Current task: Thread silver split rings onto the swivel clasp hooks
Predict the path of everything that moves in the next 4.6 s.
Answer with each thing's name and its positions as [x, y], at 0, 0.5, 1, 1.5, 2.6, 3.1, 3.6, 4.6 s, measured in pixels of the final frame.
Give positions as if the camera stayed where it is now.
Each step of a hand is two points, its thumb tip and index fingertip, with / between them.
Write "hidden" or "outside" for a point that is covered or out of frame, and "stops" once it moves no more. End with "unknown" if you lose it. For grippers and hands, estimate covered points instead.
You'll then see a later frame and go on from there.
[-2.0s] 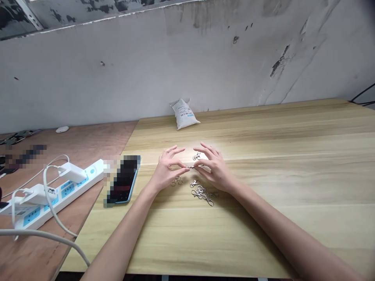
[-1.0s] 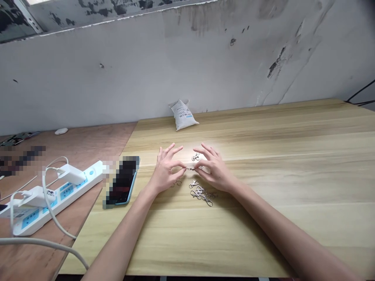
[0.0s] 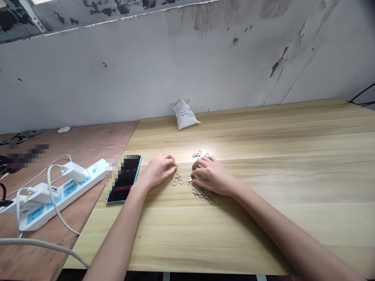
silver swivel clasp hook: [191, 181] [190, 170] [191, 169] [192, 170] [190, 171] [189, 171] hidden hidden
silver swivel clasp hook: hidden hidden hidden hidden hidden hidden [201, 187] [197, 177]
left hand: [177, 167]/[177, 171] [185, 168]/[184, 172] [186, 170]/[186, 172] [189, 171]/[189, 171] [189, 171]/[187, 171] [187, 169]/[185, 172] [180, 177]/[179, 175] [185, 172]/[186, 175]
right hand: [193, 180]/[192, 179] [193, 167]/[193, 170] [194, 166]/[193, 169] [192, 169]/[191, 169] [192, 171]/[191, 174] [192, 170]/[192, 174] [201, 181]/[205, 182] [201, 176]/[198, 179]

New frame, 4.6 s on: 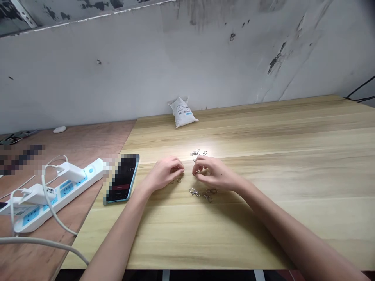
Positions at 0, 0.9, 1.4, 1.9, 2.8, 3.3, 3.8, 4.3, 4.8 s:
silver swivel clasp hook: [195, 175] [191, 171] [190, 165] [191, 170] [189, 166] [191, 166] [191, 170] [192, 164] [192, 165]
left hand: [183, 170]/[184, 173] [184, 168]/[188, 169] [185, 167]/[189, 166] [186, 166]/[188, 167] [186, 165]/[188, 165] [182, 165]/[188, 166] [183, 166]/[185, 166] [187, 169]/[186, 171] [191, 166]/[190, 167]
right hand: [198, 174]/[196, 177] [197, 171]/[191, 174] [193, 165]/[193, 166] [193, 170]/[194, 170] [189, 167]/[194, 167] [190, 167]/[191, 168] [193, 168]/[193, 171] [195, 163]/[195, 165] [190, 166]/[186, 166]

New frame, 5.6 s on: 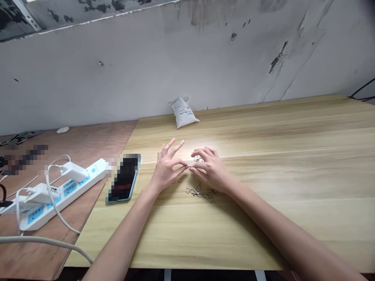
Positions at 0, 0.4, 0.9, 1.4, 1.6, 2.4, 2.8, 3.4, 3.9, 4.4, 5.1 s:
silver swivel clasp hook: [192, 167] [196, 161] hidden hidden hidden hidden hidden hidden hidden hidden hidden
silver swivel clasp hook: [199, 187] [199, 187] [197, 179] [196, 172] [195, 170] [194, 165] [194, 167] [194, 167] [193, 163] [196, 161] [196, 160]
silver split ring: hidden hidden hidden [185, 163] [184, 162] [189, 166] [190, 167] [190, 168] [191, 166] [191, 163] [193, 161]
right hand: [191, 168]/[191, 171] [200, 166]/[195, 165] [196, 173]/[198, 180] [199, 172]/[197, 175] [199, 171]/[196, 173] [198, 165]/[198, 167] [198, 166]/[198, 168] [196, 166]/[197, 169] [198, 162]/[197, 164] [199, 161]/[199, 164] [199, 159]/[198, 161]

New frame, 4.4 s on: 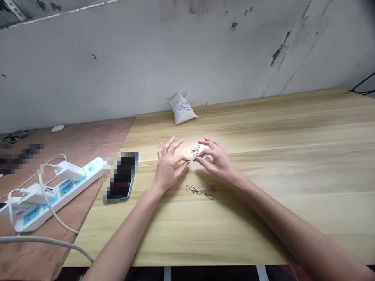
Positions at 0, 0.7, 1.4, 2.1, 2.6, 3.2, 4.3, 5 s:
silver swivel clasp hook: [190, 188] [190, 188] [190, 188] [194, 175] [194, 171] [199, 177] [192, 159] [192, 163]
silver split ring: hidden hidden [179, 177] [190, 176] [188, 168] [188, 166] [190, 163] hidden
left hand: [189, 161]/[189, 162] [189, 162]/[190, 161] [183, 168]/[183, 167] [190, 175]/[190, 178] [187, 168]/[189, 170] [186, 168]/[188, 169] [189, 164]/[189, 166] [190, 162]/[191, 163]
right hand: [198, 158]/[198, 161] [198, 156]/[197, 158] [200, 156]/[199, 158] [201, 171]/[204, 178] [197, 169]/[202, 174] [209, 178]/[209, 179] [194, 158]/[193, 158] [190, 164]/[188, 166]

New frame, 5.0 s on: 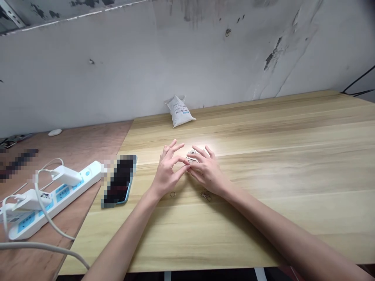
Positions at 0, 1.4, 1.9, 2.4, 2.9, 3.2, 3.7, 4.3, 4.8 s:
silver swivel clasp hook: [206, 197] [206, 197] [202, 191] [195, 191] hidden hidden hidden [193, 171] [191, 163]
silver split ring: hidden hidden hidden hidden [193, 155] [187, 158] [186, 159] [187, 161] [189, 163]
left hand: [188, 165]/[188, 166] [173, 195]/[172, 195] [174, 194]/[173, 196] [175, 193]/[171, 197] [196, 157]/[191, 158] [188, 159]/[185, 155] [186, 158]/[184, 157] [188, 162]/[187, 162] [190, 163]/[189, 160]
right hand: [188, 167]/[186, 169] [205, 184]/[208, 187] [211, 195]/[211, 202] [198, 192]/[205, 196] [202, 187]/[204, 195] [199, 186]/[199, 189] [199, 179]/[200, 184] [196, 169]/[195, 170] [192, 165]/[192, 165]

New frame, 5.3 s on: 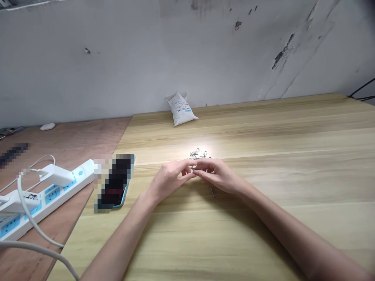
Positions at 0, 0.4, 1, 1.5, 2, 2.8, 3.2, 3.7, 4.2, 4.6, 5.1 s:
silver swivel clasp hook: [193, 170] [194, 169] [197, 167] [197, 167] [200, 162] [198, 163] [198, 163] [198, 163] [197, 165] [198, 164] [198, 168]
silver split ring: [192, 166] [193, 167] [195, 168] [197, 173] hidden hidden [193, 171] [192, 169] [192, 167] [192, 166] hidden
left hand: [194, 174]/[198, 166] [193, 171]/[195, 172] [192, 169]/[197, 162] [191, 172]/[193, 167] [198, 174]/[196, 174] [193, 171]/[193, 173] [192, 172]/[191, 174] [191, 171]/[191, 169] [194, 173]/[194, 174] [191, 168]/[193, 167] [190, 170]/[187, 172]
right hand: [195, 172]/[190, 173] [194, 171]/[191, 170] [196, 174]/[197, 176] [198, 162]/[196, 164] [199, 159]/[196, 159] [198, 161]/[196, 163] [198, 162]/[196, 164] [198, 162]/[196, 164] [198, 163]/[196, 166] [198, 163]/[196, 165] [199, 165]/[197, 167]

